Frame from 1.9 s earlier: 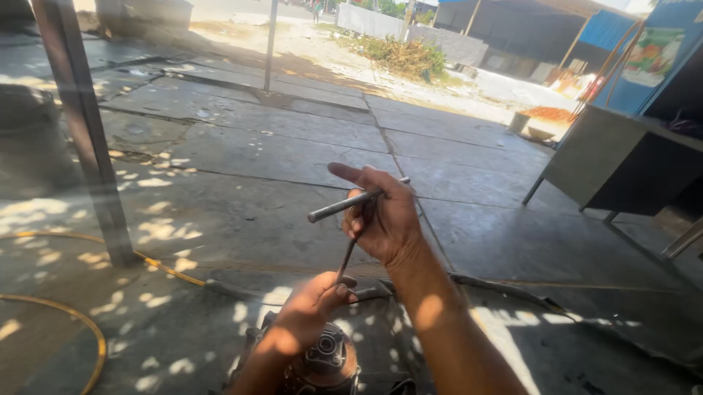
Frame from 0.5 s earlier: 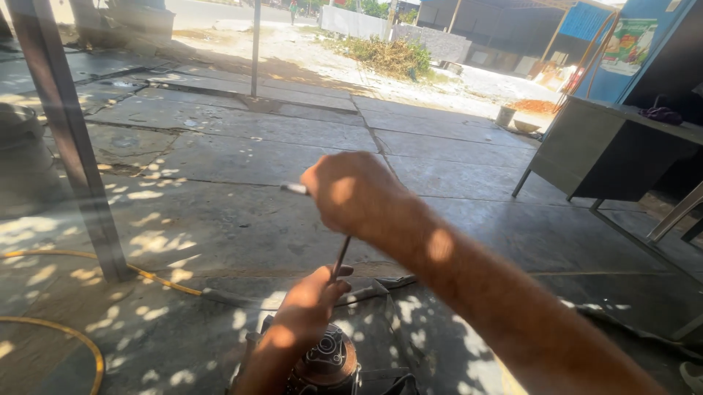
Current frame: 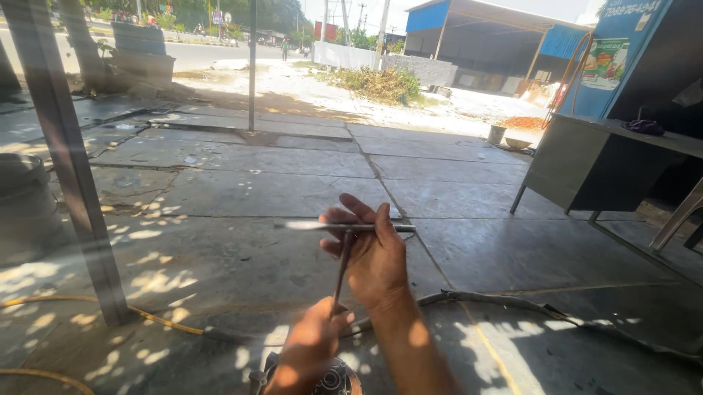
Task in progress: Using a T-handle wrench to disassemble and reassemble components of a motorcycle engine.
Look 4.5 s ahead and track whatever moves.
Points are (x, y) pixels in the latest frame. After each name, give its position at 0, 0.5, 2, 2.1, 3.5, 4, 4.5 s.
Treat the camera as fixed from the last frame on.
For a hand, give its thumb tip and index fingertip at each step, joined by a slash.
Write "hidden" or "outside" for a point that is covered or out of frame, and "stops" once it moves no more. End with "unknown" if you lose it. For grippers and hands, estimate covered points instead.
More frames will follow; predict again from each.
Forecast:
steel T-handle wrench: (346, 252) (337, 263) (340, 271) (335, 262) (344, 260) (325, 284) (348, 252)
left hand: (348, 315)/(347, 316) (339, 315)/(344, 308) (345, 325)/(345, 329) (341, 331)/(340, 333) (321, 317)/(326, 306) (323, 348)/(328, 348) (331, 346)/(328, 339)
right hand: (394, 204)/(349, 198) (306, 248)/(298, 254) (322, 216)/(320, 212) (364, 218)/(335, 216) (393, 227)/(361, 204) (359, 212)/(314, 248) (344, 255)/(373, 207)

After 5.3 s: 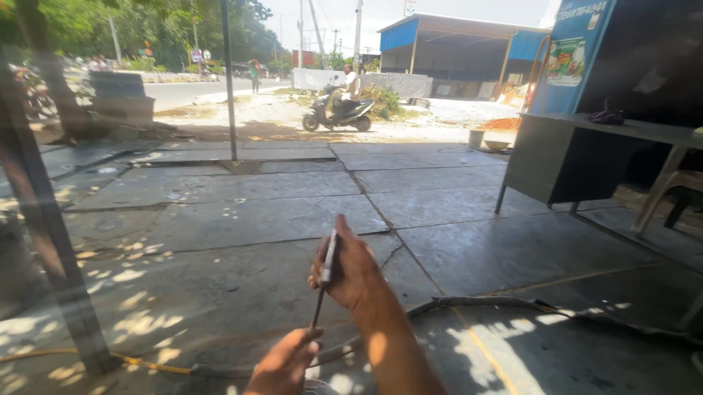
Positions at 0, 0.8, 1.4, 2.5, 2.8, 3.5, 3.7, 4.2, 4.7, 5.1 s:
steel T-handle wrench: (323, 285) (335, 290) (367, 292) (344, 286) (329, 301) (375, 275) (380, 279) (360, 294) (354, 304) (361, 302)
left hand: (317, 350)/(318, 336) (334, 340)/(335, 336) (320, 374)/(325, 366) unknown
right hand: (358, 215)/(332, 242) (306, 255)/(310, 249) (401, 215)/(383, 257) (337, 275)/(345, 238) (319, 264)/(324, 259) (366, 229)/(367, 227) (367, 232)/(364, 227) (346, 255)/(344, 252) (312, 277)/(338, 279) (385, 255)/(354, 277)

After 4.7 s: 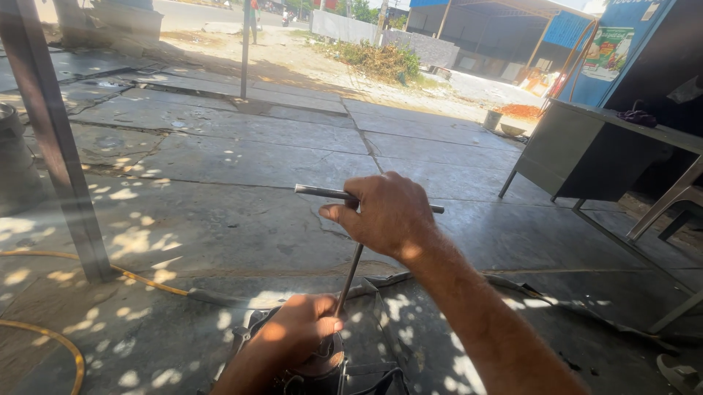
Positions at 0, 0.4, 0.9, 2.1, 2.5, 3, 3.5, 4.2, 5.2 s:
steel T-handle wrench: (360, 245) (372, 242) (357, 264) (365, 257) (389, 240) (364, 257) (350, 239) (357, 251) (339, 252)
left hand: (339, 328)/(336, 325) (347, 326)/(343, 319) (350, 317)/(346, 315) (360, 301)/(361, 306) (366, 316)/(365, 307) (340, 306)/(344, 287) (331, 303)/(331, 284) (328, 305)/(331, 272) (338, 315)/(342, 300)
right hand: (326, 210)/(351, 217) (413, 194)/(374, 212) (363, 194)/(370, 225) (376, 189)/(348, 220) (368, 225)/(359, 220) (371, 203)/(357, 183) (407, 184)/(347, 174) (387, 185)/(339, 184) (418, 198)/(351, 202)

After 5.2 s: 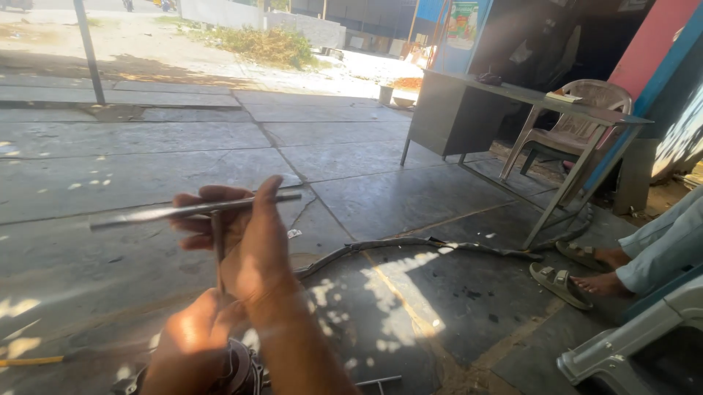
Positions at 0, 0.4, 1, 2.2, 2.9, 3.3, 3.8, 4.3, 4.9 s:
steel T-handle wrench: (218, 241) (248, 237) (224, 219) (198, 239) (202, 251) (239, 229) (229, 233) (206, 236) (246, 228)
left hand: (236, 303)/(240, 288) (252, 309)/(257, 302) (244, 298)/(243, 290) (226, 299)/(225, 290) (236, 299)/(229, 299) (232, 295)/(229, 273) (234, 297)/(226, 295) (229, 303)/(234, 295) (249, 302)/(247, 300)
right hand: (276, 173)/(207, 189) (215, 188)/(226, 211) (258, 180)/(213, 170) (169, 182)/(157, 192) (156, 214)/(154, 193) (256, 144)/(201, 164) (202, 184)/(224, 188) (202, 192)/(205, 204) (262, 178)/(221, 188)

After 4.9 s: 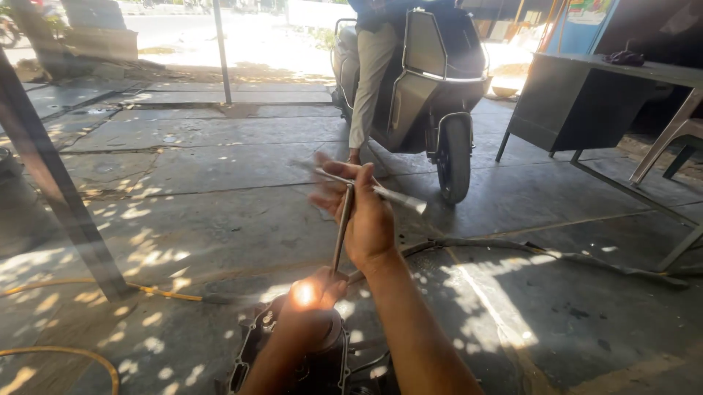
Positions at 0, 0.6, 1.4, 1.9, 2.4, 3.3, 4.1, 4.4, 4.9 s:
steel T-handle wrench: (345, 214) (336, 212) (332, 236) (341, 225) (330, 216) (301, 215) (289, 201) (296, 225) (286, 209)
left hand: (342, 284)/(340, 281) (337, 274)/(340, 274) (319, 281)/(318, 268) (287, 326)/(291, 314) (323, 275)/(327, 261) (304, 256)/(302, 243) (305, 253)/(307, 259) (308, 258)/(312, 259) (304, 258)/(301, 255)
right hand: (365, 166)/(327, 175) (359, 169)/(318, 185) (361, 143)/(316, 176) (320, 189)/(311, 189) (283, 147)/(288, 138) (250, 181)/(289, 185) (256, 149)/(253, 166) (269, 170)/(270, 180) (316, 171)/(281, 180)

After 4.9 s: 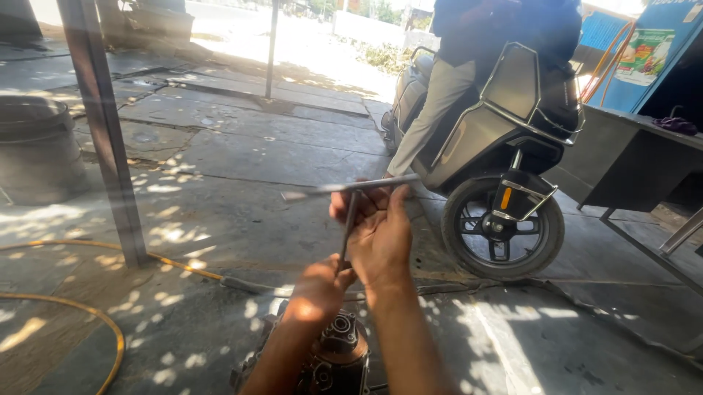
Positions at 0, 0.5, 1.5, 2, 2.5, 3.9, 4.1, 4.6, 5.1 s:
steel T-handle wrench: (350, 217) (365, 212) (355, 215) (366, 211) (369, 212) (367, 211) (368, 213) (372, 218) (373, 216)
left hand: (354, 269)/(349, 265) (354, 270)/(352, 268) (348, 262)/(345, 254) (350, 275)/(332, 277) (347, 279)/(345, 270) (347, 281)/(333, 270) (353, 281)/(333, 271) (354, 292)/(330, 282) (348, 287)/(336, 282)
right hand: (393, 187)/(358, 189) (349, 216)/(354, 210) (336, 229)/(344, 202) (338, 228)/(356, 197) (340, 229)/(359, 197) (341, 236)/(354, 208) stops

